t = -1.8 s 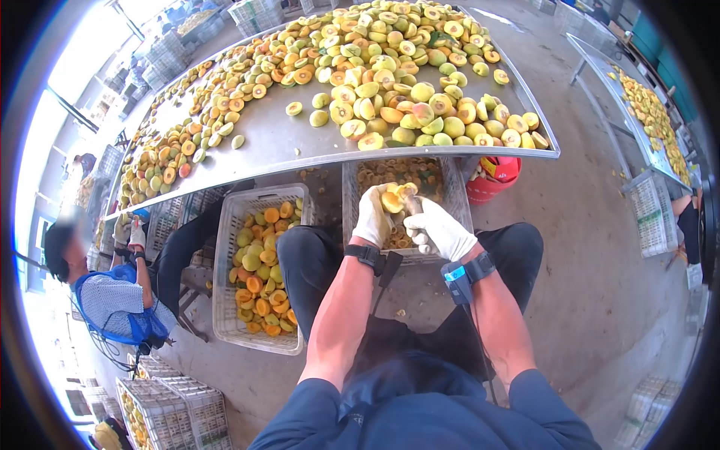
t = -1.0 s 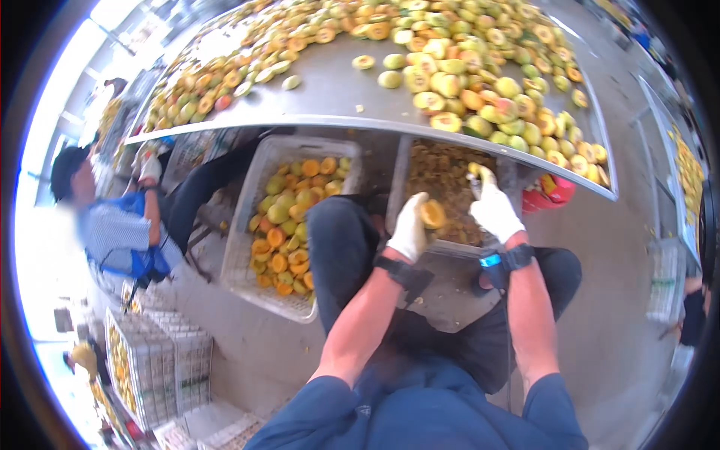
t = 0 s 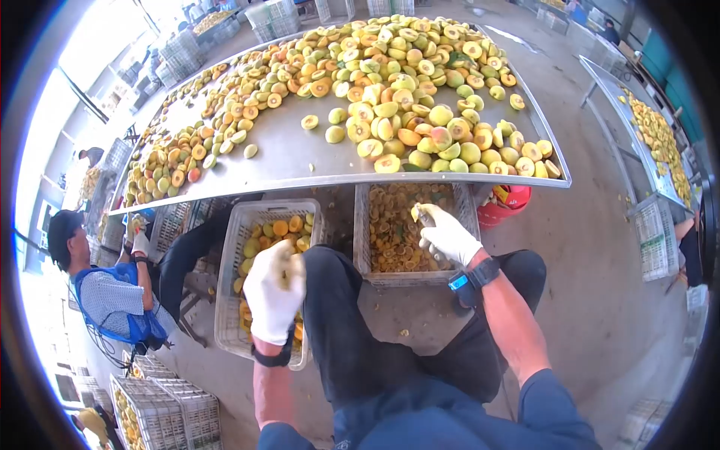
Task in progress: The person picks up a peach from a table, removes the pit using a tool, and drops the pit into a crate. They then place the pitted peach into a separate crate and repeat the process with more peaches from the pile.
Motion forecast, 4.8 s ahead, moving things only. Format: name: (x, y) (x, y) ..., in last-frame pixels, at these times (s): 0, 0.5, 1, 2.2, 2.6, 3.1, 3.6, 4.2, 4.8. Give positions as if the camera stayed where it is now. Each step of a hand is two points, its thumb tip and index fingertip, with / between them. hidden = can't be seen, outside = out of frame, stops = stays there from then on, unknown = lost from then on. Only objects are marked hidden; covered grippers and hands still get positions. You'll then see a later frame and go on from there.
metal pitting tool: (425, 218) (441, 222) (428, 208) (405, 237) (398, 238) (395, 243) (398, 248) (398, 256) (399, 264)
yellow peach half: (370, 148) (370, 148) (373, 149) (388, 227) (380, 226) (383, 232) (386, 239) (395, 221) (402, 235)
left hand: (299, 258)/(287, 245) (386, 157)/(379, 158) (376, 153)/(367, 151) (369, 209)/(397, 204) (362, 201)/(394, 217) (371, 205)/(398, 217) (381, 215)/(396, 222) (402, 219)/(403, 203) (402, 239)/(402, 240)
right hand: (427, 233)/(418, 212) (452, 232)/(444, 214) (438, 221)/(430, 194) (403, 251)/(412, 242) (401, 251)/(407, 239) (400, 255)/(406, 243) (404, 256)/(404, 252) (396, 252)/(396, 239) (399, 282)/(395, 272)

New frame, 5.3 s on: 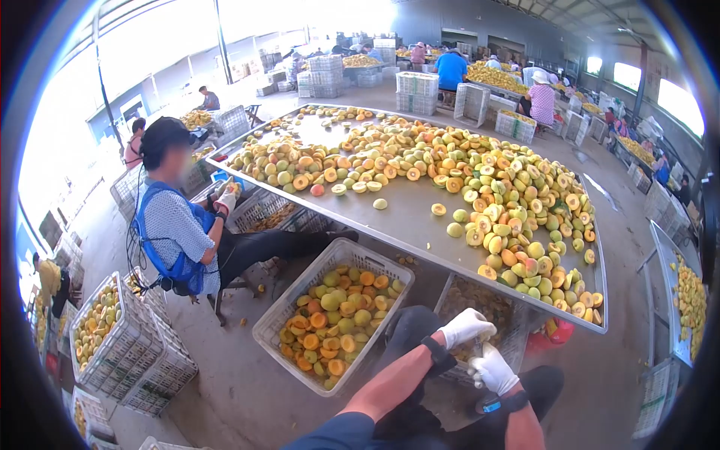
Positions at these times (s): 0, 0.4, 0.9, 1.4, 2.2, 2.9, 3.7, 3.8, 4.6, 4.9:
metal pitting tool: (477, 349) (484, 335) (475, 340) (478, 347) (488, 338) (513, 321) (498, 335) (491, 335) (484, 351) (498, 345)
yellow peach half: (484, 334) (486, 313) (483, 321) (487, 333) (491, 325) (492, 318) hidden hidden hidden hidden
yellow peach half: (487, 272) (487, 272) (487, 272) (487, 272) (487, 272) (487, 272) (487, 272) (487, 272) (485, 263) (477, 300)
left hand: (492, 328)/(489, 332) (493, 307)/(489, 310) (488, 309)/(490, 315) (493, 323)/(494, 330) (494, 308)/(497, 320) (492, 325)/(494, 311) (395, 292)/(386, 281) (449, 282)/(440, 277) (488, 262)/(479, 255) (474, 286)/(486, 291)
right hand: (472, 361)/(469, 350) (475, 345)/(476, 344) (467, 351)/(466, 346) (470, 357)/(473, 356) (478, 350)/(480, 350) (511, 328)/(503, 319) (493, 349)/(492, 345) (490, 349)/(491, 347) (492, 358)/(492, 355) (497, 356)/(502, 349)

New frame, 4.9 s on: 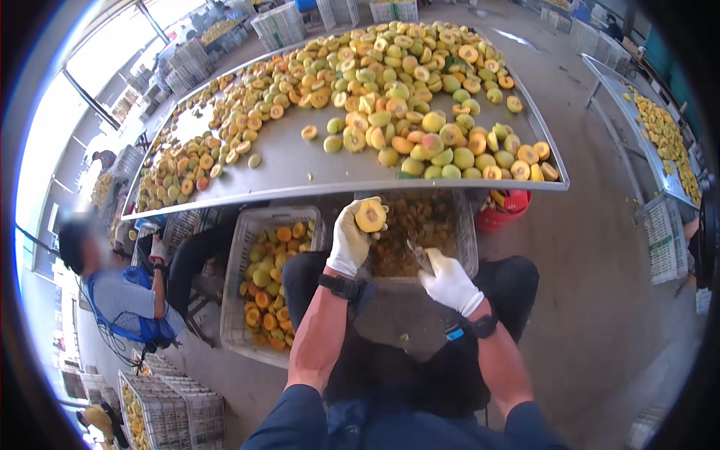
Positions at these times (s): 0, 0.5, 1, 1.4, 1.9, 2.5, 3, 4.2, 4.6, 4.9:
metal pitting tool: (420, 256) (391, 268) (384, 268) (379, 270) (396, 285) (387, 291) (379, 294) (423, 255) (416, 256) (414, 252)
yellow peach half: (370, 216) (379, 261) (371, 262) (368, 267) (388, 266) (384, 276) (382, 271) hidden hidden hidden
left hand: (357, 203)/(378, 200) (363, 240)/(394, 246) (356, 246)/(382, 245) (354, 251)/(375, 251) (386, 253)/(394, 259) (378, 261)/(389, 265) (381, 249)/(393, 259) (277, 241)/(266, 237) (386, 141)/(363, 139) (381, 142)/(367, 132)
right hand: (423, 270)/(427, 259) (397, 282)/(402, 271) (387, 283)/(394, 271) (386, 289)/(390, 276) (399, 306)/(400, 300) (388, 304)/(387, 289) (377, 312)/(376, 311) (433, 265)/(432, 260) (425, 268)/(426, 261) (426, 263)/(427, 258)

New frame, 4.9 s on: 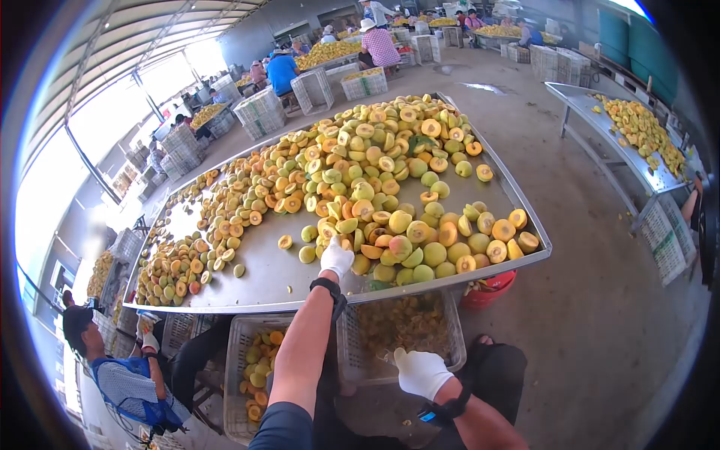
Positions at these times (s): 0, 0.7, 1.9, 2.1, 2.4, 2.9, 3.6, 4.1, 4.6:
metal pitting tool: (390, 359) (380, 369) (357, 400) (370, 402) (366, 404) (360, 405) (367, 391) (371, 377) (390, 357)
yellow peach half: (344, 243) (341, 372) (343, 394) (360, 392) (355, 387) (359, 389) (365, 376) (376, 361) (390, 338)
left hand: (351, 249)/(337, 239) (321, 362)/(346, 355) (327, 379)/(347, 381) (353, 376)/(371, 389) (340, 374)/(357, 377) (351, 372)/(373, 381) (348, 367)/(372, 362) (363, 352)/(383, 351) (381, 326)/(400, 333)
right hand: (403, 369)/(405, 362) (386, 382)/(389, 369) (366, 411)/(367, 401) (378, 415)/(379, 407) (364, 415)/(366, 401) (361, 421)/(361, 418) (368, 405)/(364, 405) (379, 384)/(371, 389) (396, 364)/(386, 368)

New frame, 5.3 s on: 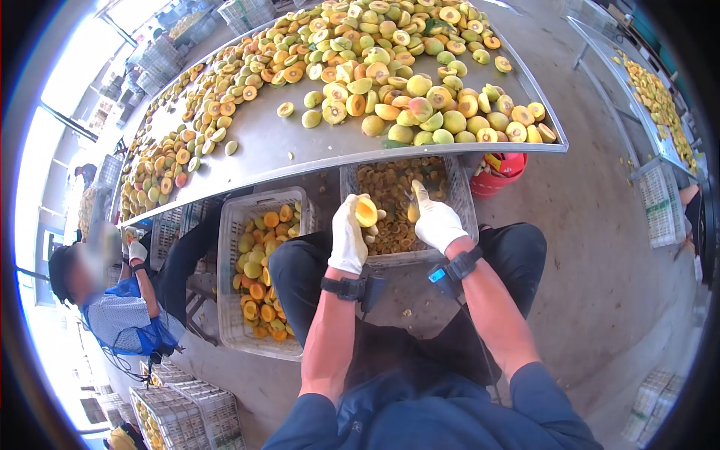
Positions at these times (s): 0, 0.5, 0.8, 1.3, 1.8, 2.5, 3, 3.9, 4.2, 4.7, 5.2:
metal pitting tool: (413, 202) (411, 212) (418, 206) (481, 156) (483, 45) outside (435, 2) hidden hidden hidden (409, 40)
heap of peach halves: (367, 58) (367, 58) (367, 58) (367, 58) (367, 58) (367, 58) (377, 40) (379, 82) (384, 100) (390, 101) (392, 85)
left hand: (350, 196)/(367, 198) (240, 246)/(230, 247) (320, 199)/(311, 197) (312, 175)/(307, 175) (296, 73)/(292, 75) (345, 12)/(330, 7) (339, 3)/(340, 14) (362, 23)/(365, 31) (364, 34)/(367, 45) (377, 38)/(377, 41) (385, 52)/(378, 29)
right hand: (426, 219)/(421, 177) (435, 223)/(415, 196) (432, 213)/(423, 195) (483, 167)/(489, 162) (476, 52)/(480, 53) (443, 2)/(449, 1) (432, 9)/(437, 5) (416, 26)/(415, 26) (409, 38)/(408, 36) (411, 40)/(403, 39) (405, 55)/(403, 37)

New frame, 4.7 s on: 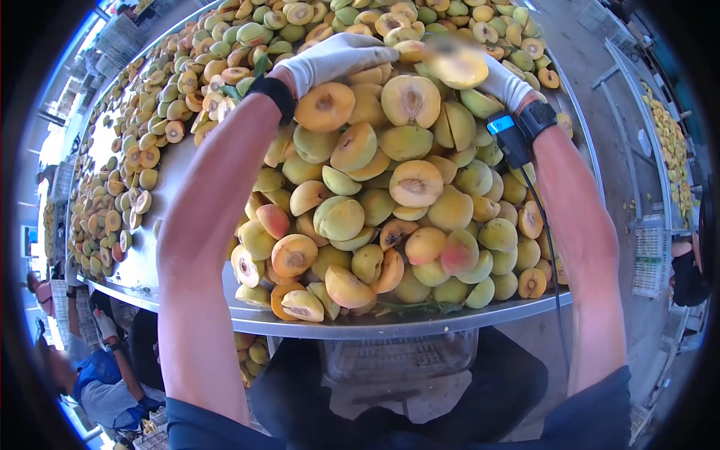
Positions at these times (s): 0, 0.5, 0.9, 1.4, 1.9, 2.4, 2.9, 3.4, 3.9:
metal pitting tool: hidden (463, 84) (482, 158) (517, 206) (548, 267) (412, 430) (403, 421) (388, 420) (395, 416)
yellow-green peach half: hidden hidden hidden (389, 247) (378, 240) (352, 417) (380, 437) (373, 430) (385, 419)
heap of peach halves: (394, 169) (412, 178) (437, 213) (412, 228) stops
left hand: (391, 57)/(386, 53) (419, 126)/(405, 50) (434, 213)/(458, 119) (388, 267)/(398, 215) (374, 267)/(370, 205) (308, 409)/(378, 400) (343, 434)/(395, 418) (343, 428)/(383, 414) (376, 407)/(403, 405)
right hand: (447, 59)/(431, 52) (449, 118)/(450, 73) (482, 173)/(485, 132) (516, 217)/(514, 198) (540, 280)/(555, 255) (412, 441)/(417, 424) (399, 432)/(414, 419) (388, 430)/(398, 421) (398, 430)/(404, 415)

